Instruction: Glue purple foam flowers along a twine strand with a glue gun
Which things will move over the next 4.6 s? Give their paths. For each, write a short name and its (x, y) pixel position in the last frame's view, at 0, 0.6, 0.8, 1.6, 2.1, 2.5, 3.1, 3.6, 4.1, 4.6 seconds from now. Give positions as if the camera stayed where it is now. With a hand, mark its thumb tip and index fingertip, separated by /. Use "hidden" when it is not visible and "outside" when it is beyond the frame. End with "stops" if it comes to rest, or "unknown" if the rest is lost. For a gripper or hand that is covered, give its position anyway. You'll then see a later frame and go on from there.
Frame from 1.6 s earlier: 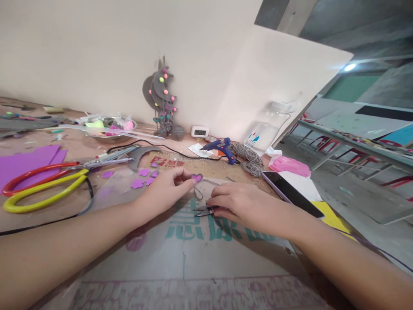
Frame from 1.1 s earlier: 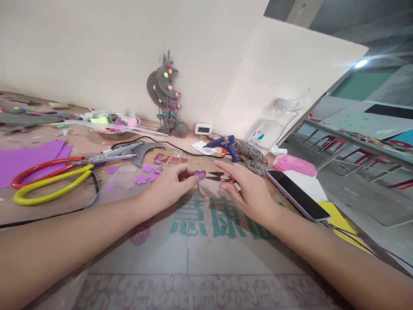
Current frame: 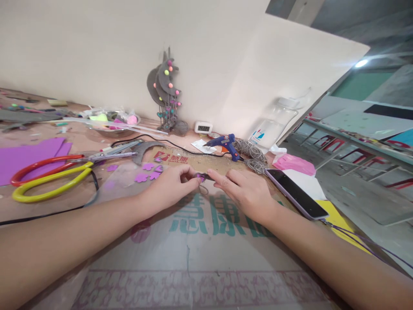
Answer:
twine strand with purple foam flower: (201, 178) (201, 179) (202, 177) (203, 176) (211, 175) (207, 184) (204, 181) (202, 177) (201, 174) (198, 170)
pink thread snips: (208, 177) (208, 177) (217, 174) (221, 171) stops
blue hot glue gun: (225, 143) (225, 143) (225, 143) (225, 143) (225, 143) (225, 143) (225, 143) (224, 141) (235, 138) (248, 177)
left hand: (201, 179)/(195, 185) (201, 180)/(196, 185) (203, 177)/(196, 185) (205, 175)/(197, 184) (202, 171)/(205, 170) (205, 182)/(203, 190) (202, 176)/(198, 185) (200, 171)/(197, 179) (197, 169)/(196, 177) (194, 165)/(192, 173)
right hand: (223, 186)/(210, 172) (222, 188)/(209, 174) (223, 183)/(215, 165) (216, 171)/(211, 172) (218, 170)/(215, 175) (211, 177)/(210, 185) (221, 166)/(222, 170) (228, 149)/(231, 143) (229, 146)/(228, 149) (234, 183)/(234, 187)

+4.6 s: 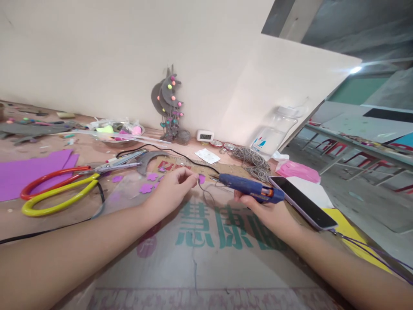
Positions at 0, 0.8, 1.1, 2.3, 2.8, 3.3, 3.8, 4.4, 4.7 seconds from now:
blue hot glue gun: (252, 188) (238, 197) (239, 197) (238, 197) (239, 197) (240, 196) (241, 195) (258, 183) (234, 149)
right hand: (238, 194)/(238, 198) (227, 206)/(231, 205) (227, 206)/(230, 202) (227, 204)/(229, 202) (228, 204)/(228, 201) (229, 202)/(225, 192) (230, 201)/(228, 192) (243, 185)/(239, 183) (228, 154)/(231, 153)

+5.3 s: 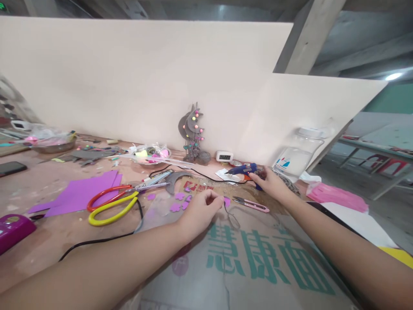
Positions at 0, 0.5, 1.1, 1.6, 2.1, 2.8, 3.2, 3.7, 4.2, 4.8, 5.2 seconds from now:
twine strand with purple foam flower: (227, 203) (227, 202) (230, 207) (231, 210) (232, 212) (228, 204) (230, 207) (229, 206) (227, 203) (228, 203) (231, 207)
left hand: (224, 198)/(219, 205) (223, 198)/(220, 206) (225, 202)/(223, 209) (228, 207)/(224, 214) (228, 206)/(224, 214) (225, 199)/(220, 208) (226, 202)/(223, 209) (226, 201)/(221, 209) (223, 196)/(220, 205) (225, 198)/(221, 206) (227, 202)/(223, 209)
right hand: (250, 174)/(254, 168) (230, 220)/(231, 212) (241, 209)/(234, 206) (241, 210)/(237, 205) (240, 208)/(235, 202) (235, 210)/(231, 214) (232, 211)/(232, 214) (241, 200)/(233, 212) (244, 203)/(243, 211) (237, 208)/(238, 221) (244, 202)/(239, 198)

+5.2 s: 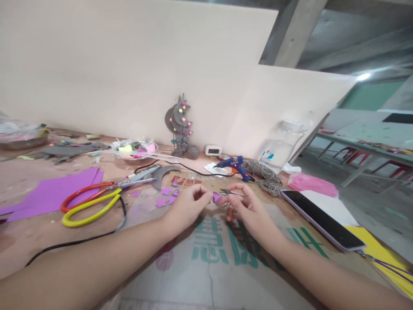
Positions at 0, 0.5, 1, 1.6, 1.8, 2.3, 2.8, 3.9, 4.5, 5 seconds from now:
right hand: (229, 193)/(225, 190) (223, 196)/(225, 211) (222, 200)/(223, 209) (227, 195)/(230, 202) (224, 199)/(223, 212) (224, 199)/(224, 197) (225, 196)/(224, 209) (225, 196)/(224, 210) (220, 204)/(220, 205) (222, 203)/(218, 201)

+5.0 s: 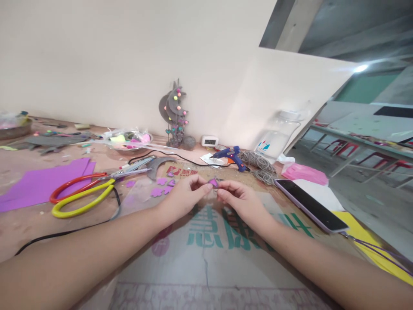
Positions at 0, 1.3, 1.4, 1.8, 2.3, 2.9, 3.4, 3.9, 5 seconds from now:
twine strand with purple foam flower: (214, 184) (215, 185) (214, 185) (216, 190) (218, 193) (216, 190) (213, 187) stops
blue hot glue gun: (230, 154) (230, 154) (230, 154) (230, 154) (230, 154) (230, 154) (230, 154) (230, 154) (255, 194)
left hand: (214, 186)/(208, 192) (215, 186)/(209, 192) (215, 186)/(208, 191) (216, 191)/(210, 195) (217, 194)/(213, 197) (216, 190)/(213, 196) (214, 185)/(208, 192) stops
right hand: (218, 191)/(214, 190) (227, 180)/(227, 192) (227, 179)/(227, 195) (224, 182)/(224, 194) (219, 190)/(217, 195) (223, 186)/(223, 198) (236, 176)/(234, 180) (234, 162)/(236, 154) (244, 202)/(250, 204)

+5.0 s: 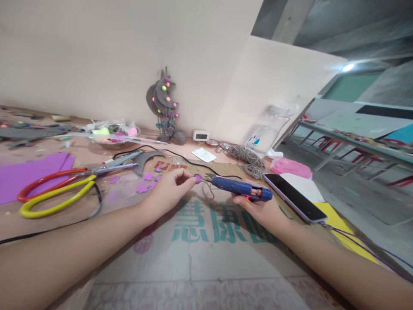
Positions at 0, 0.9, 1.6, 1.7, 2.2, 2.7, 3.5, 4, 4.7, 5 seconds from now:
blue hot glue gun: (241, 188) (238, 189) (238, 189) (238, 189) (238, 188) (252, 170) (219, 147) stops
right hand: (231, 196)/(236, 197) (227, 197)/(233, 196) (227, 197)/(231, 195) (227, 196)/(232, 196) (228, 195)/(231, 194) (244, 171)/(240, 185) (216, 152)/(219, 155) (212, 175)/(210, 163) (210, 178)/(210, 183) (210, 177)/(210, 182)

